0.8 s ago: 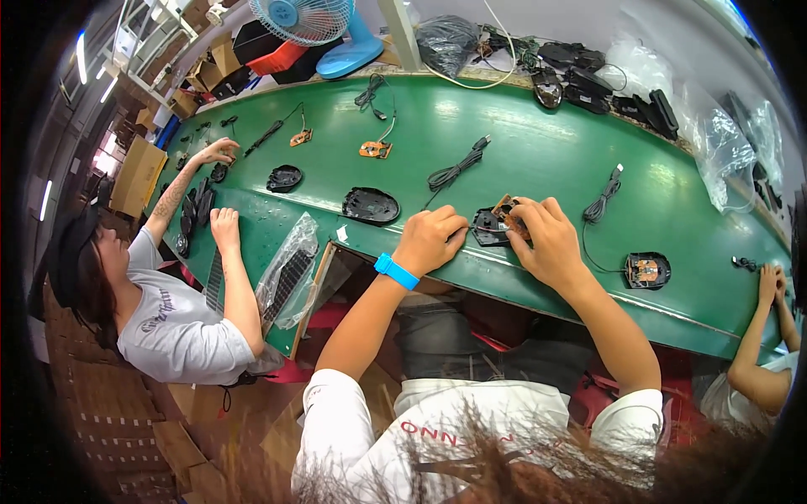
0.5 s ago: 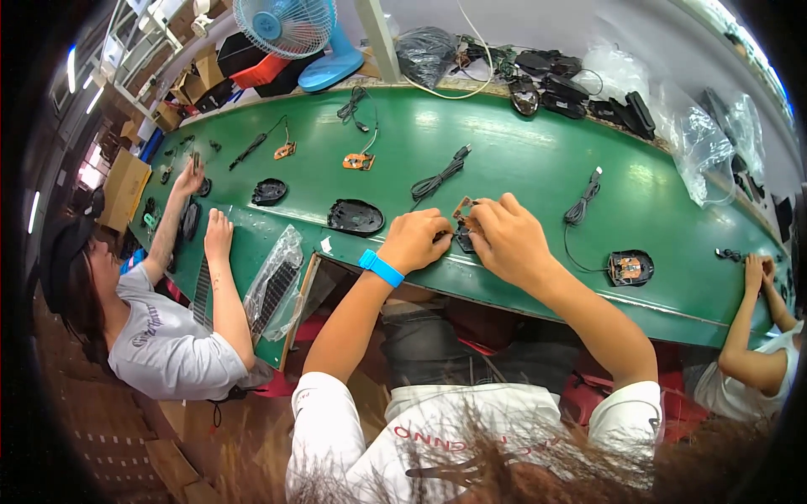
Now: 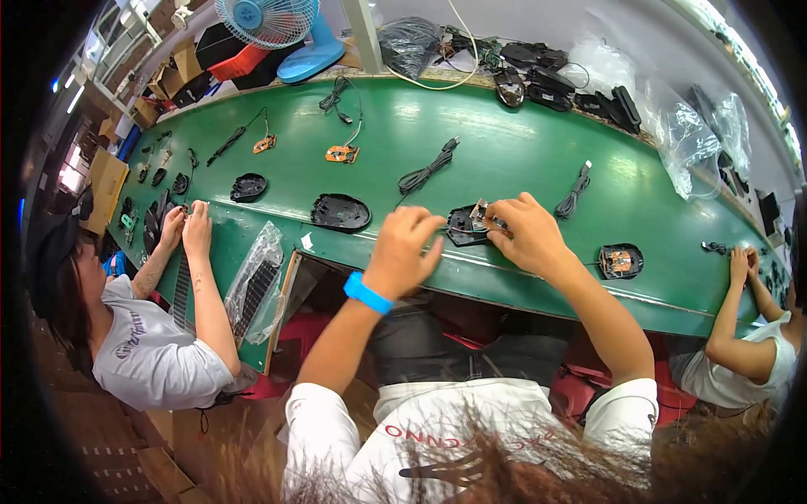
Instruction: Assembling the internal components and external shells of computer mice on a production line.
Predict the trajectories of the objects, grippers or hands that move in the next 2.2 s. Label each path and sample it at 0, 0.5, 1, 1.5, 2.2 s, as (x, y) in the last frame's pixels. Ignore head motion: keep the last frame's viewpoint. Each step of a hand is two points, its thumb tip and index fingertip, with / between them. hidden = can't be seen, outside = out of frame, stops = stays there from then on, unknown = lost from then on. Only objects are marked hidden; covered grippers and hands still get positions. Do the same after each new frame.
orange mouse circuit board with black USB cable: (483, 215) (482, 218) (479, 224) (477, 225) (480, 233)
left hand: (440, 243)/(442, 224) (475, 260)/(470, 231) (476, 262)/(472, 238) (473, 263)/(473, 242) (458, 272)/(472, 250)
right hand: (494, 235)/(491, 218) (496, 235)/(494, 215) (497, 238)/(488, 220) (496, 240)/(483, 233) (507, 248)/(486, 236)

